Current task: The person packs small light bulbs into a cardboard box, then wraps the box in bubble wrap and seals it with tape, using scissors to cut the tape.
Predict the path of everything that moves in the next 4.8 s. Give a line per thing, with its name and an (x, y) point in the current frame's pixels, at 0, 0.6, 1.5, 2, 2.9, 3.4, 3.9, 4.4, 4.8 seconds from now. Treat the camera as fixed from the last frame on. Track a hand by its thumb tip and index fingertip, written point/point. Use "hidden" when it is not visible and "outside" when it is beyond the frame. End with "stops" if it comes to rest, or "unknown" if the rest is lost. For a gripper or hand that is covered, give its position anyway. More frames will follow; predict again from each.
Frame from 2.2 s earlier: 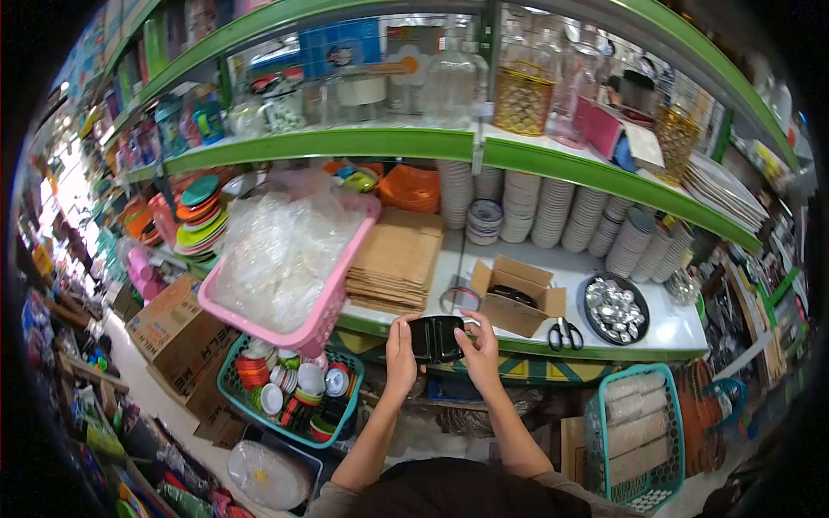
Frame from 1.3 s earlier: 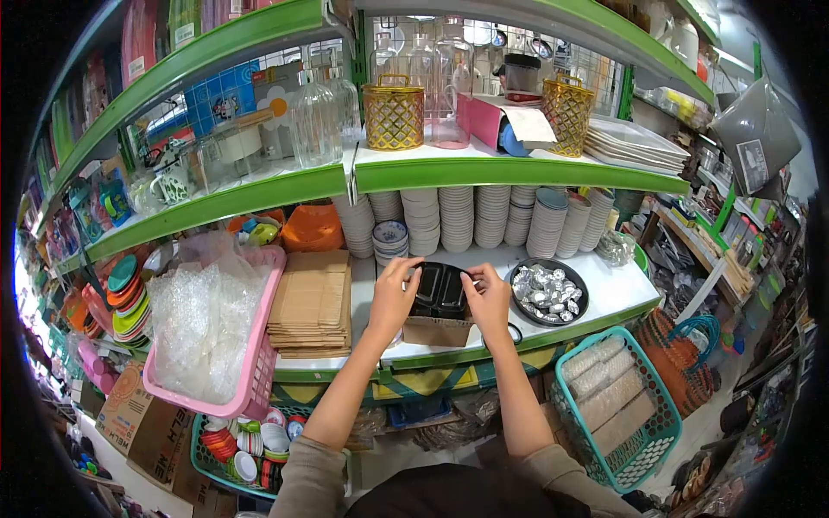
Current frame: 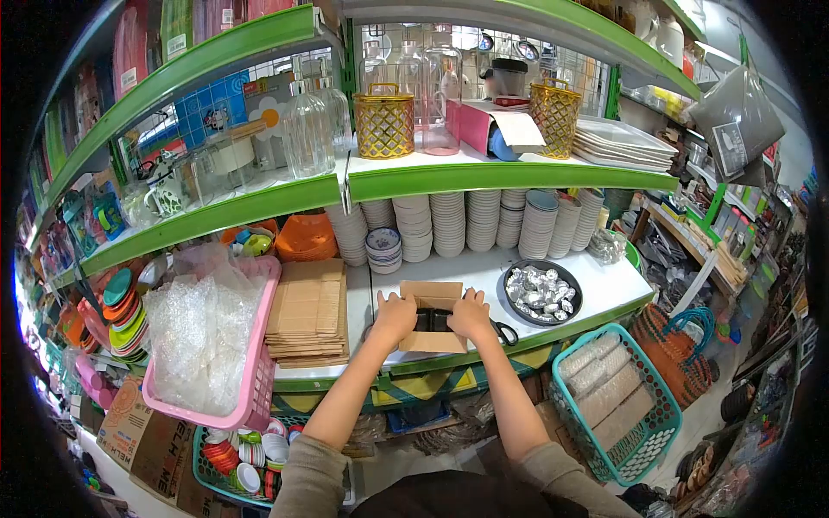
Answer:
black two-compartment tray: (433, 320) (435, 321) (450, 324) (458, 318) (465, 309) stops
small cardboard box: (431, 319) (434, 322) (450, 324) (465, 314) (474, 301) stops
left hand: (412, 315)/(405, 304) (421, 314)/(409, 299) (449, 351)/(433, 300) (458, 342)/(440, 299) unknown
right hand: (448, 320)/(460, 312) (449, 314)/(458, 312) (471, 311)/(476, 309) (517, 304)/(517, 296) (517, 329)/(517, 323) (530, 311)/(528, 302) (532, 307)/(527, 302) (534, 309)/(533, 306) (538, 293)/(540, 289)

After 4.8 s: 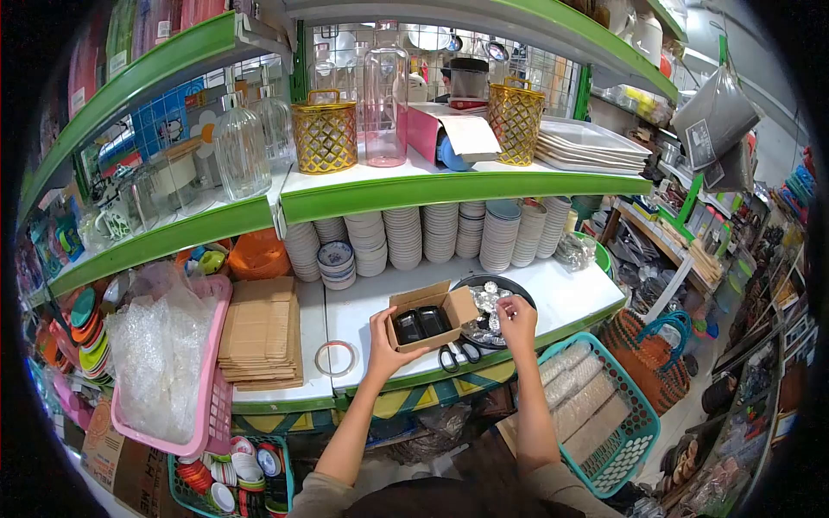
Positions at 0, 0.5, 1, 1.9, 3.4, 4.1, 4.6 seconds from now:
small silver bulb: (504, 308) (433, 321) (434, 324) (433, 323) (434, 322) (433, 321) hidden
small silver bulb: hidden hidden hidden hidden hidden (482, 320) (486, 297)
right hand: (498, 309)/(500, 305) (448, 322)/(448, 320) (469, 313)/(472, 313) (491, 324)/(496, 323) (478, 301)/(478, 298) (473, 325)/(482, 324) (495, 295)/(499, 304)

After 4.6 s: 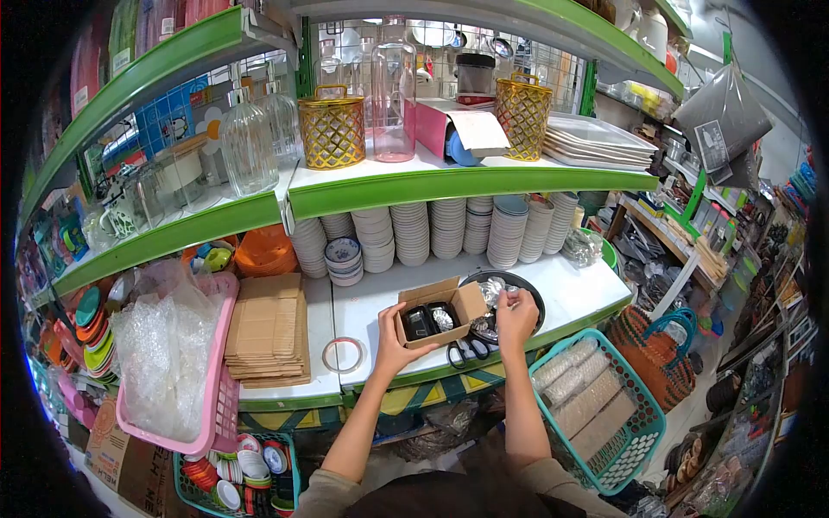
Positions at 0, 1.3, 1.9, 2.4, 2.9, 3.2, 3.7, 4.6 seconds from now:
small silver bulb: (495, 293) (418, 326) (419, 327) (420, 328) hidden hidden hidden hidden
small silver bulb: hidden (493, 304) (493, 303) (454, 296) (421, 323) (419, 324) (415, 324) (411, 327)
right hand: (504, 291)/(507, 300) (490, 306)/(494, 306) (491, 308)/(494, 305) (469, 298)/(470, 294) (431, 322)/(433, 312) (471, 298)/(484, 280) (460, 303)/(457, 294) (460, 314)/(455, 305)

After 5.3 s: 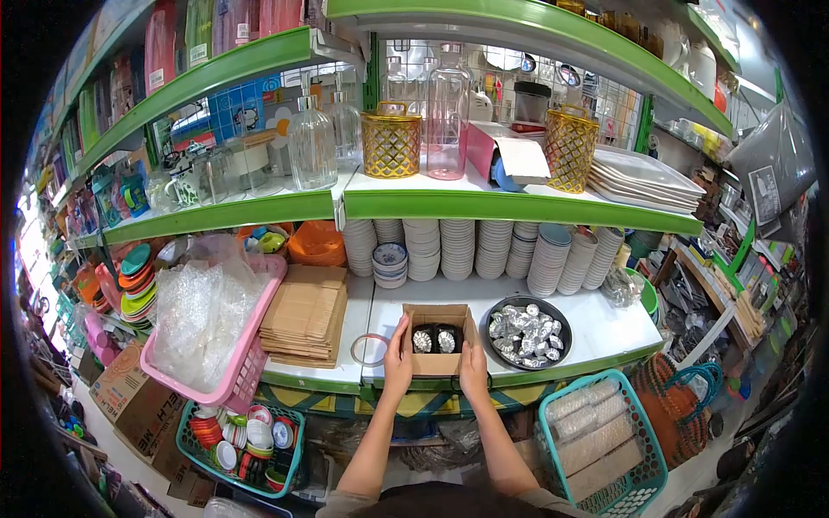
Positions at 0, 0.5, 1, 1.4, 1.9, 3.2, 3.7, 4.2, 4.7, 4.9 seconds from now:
roll of clear tape: (369, 350) (369, 350) (369, 350) (369, 350) (369, 350) (371, 346) (395, 338) (408, 348) (420, 355) (424, 358)
left hand: (410, 343)/(405, 318) (433, 354)/(417, 322) (423, 355)/(416, 332) (419, 345)/(411, 324) (423, 344)/(403, 315) (384, 358)/(381, 352) (409, 350)/(403, 336) (422, 373)/(420, 358) (423, 387)/(423, 379) (422, 388)/(426, 381)
right hand: (464, 343)/(469, 328) (445, 357)/(466, 321) (455, 355)/(462, 328) (456, 342)/(462, 326) (455, 341)/(471, 309) (455, 342)/(461, 322) (441, 351)/(447, 333) (425, 365)/(430, 341) (433, 367)/(442, 342) (438, 370)/(445, 347)

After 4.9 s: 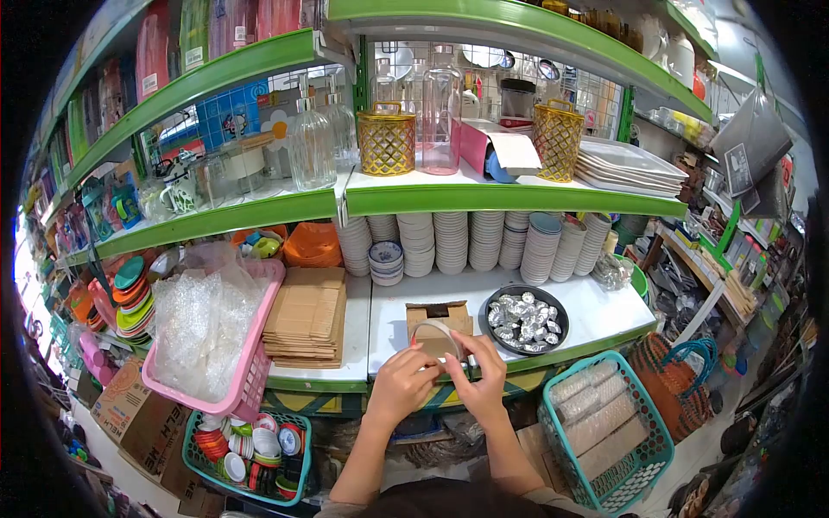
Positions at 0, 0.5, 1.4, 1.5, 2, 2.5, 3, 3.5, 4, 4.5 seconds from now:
roll of clear tape: (435, 346) (443, 356) (436, 353) (438, 354) (434, 353) (434, 354) (436, 356) (438, 359) (434, 362) (443, 373)
left hand: (434, 376)/(438, 369) (440, 381)/(444, 376) (439, 379)/(436, 340) (443, 381)/(434, 334) (446, 378)/(422, 327) (446, 378)/(423, 327) (445, 378)/(427, 328) (447, 381)/(432, 330) (447, 384)/(428, 331) (456, 401)/(445, 343)
right hand: (450, 356)/(456, 333) (452, 361)/(455, 334) (455, 357)/(462, 339) (455, 358)/(460, 338) (450, 363)/(456, 341) (451, 361)/(459, 342) (448, 359)/(459, 350) (450, 357)/(458, 352) (449, 365)/(456, 354) (467, 369)/(469, 363)

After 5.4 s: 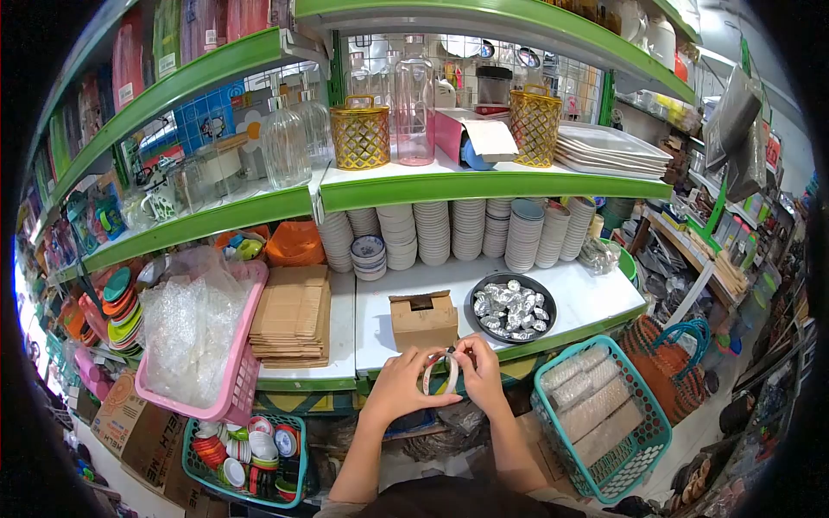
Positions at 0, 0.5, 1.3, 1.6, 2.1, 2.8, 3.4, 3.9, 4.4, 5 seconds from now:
roll of clear tape: (440, 372) (439, 373) (426, 369) (423, 355) (419, 348) (414, 344) (407, 336) (403, 328) stops
left hand: (456, 400)/(440, 353) (457, 399)/(441, 360) (434, 360)/(421, 345) (424, 340)/(413, 330) (418, 332)/(408, 324) (416, 336)/(406, 326) (409, 327)/(402, 328) (405, 331)/(401, 344) (407, 339)/(402, 348) (399, 340)/(395, 349)
right hand: (454, 355)/(459, 352) (457, 349)/(462, 347) (430, 322)/(436, 318) (416, 310)/(420, 303) (413, 307)/(416, 302) (402, 306)/(406, 303) stops

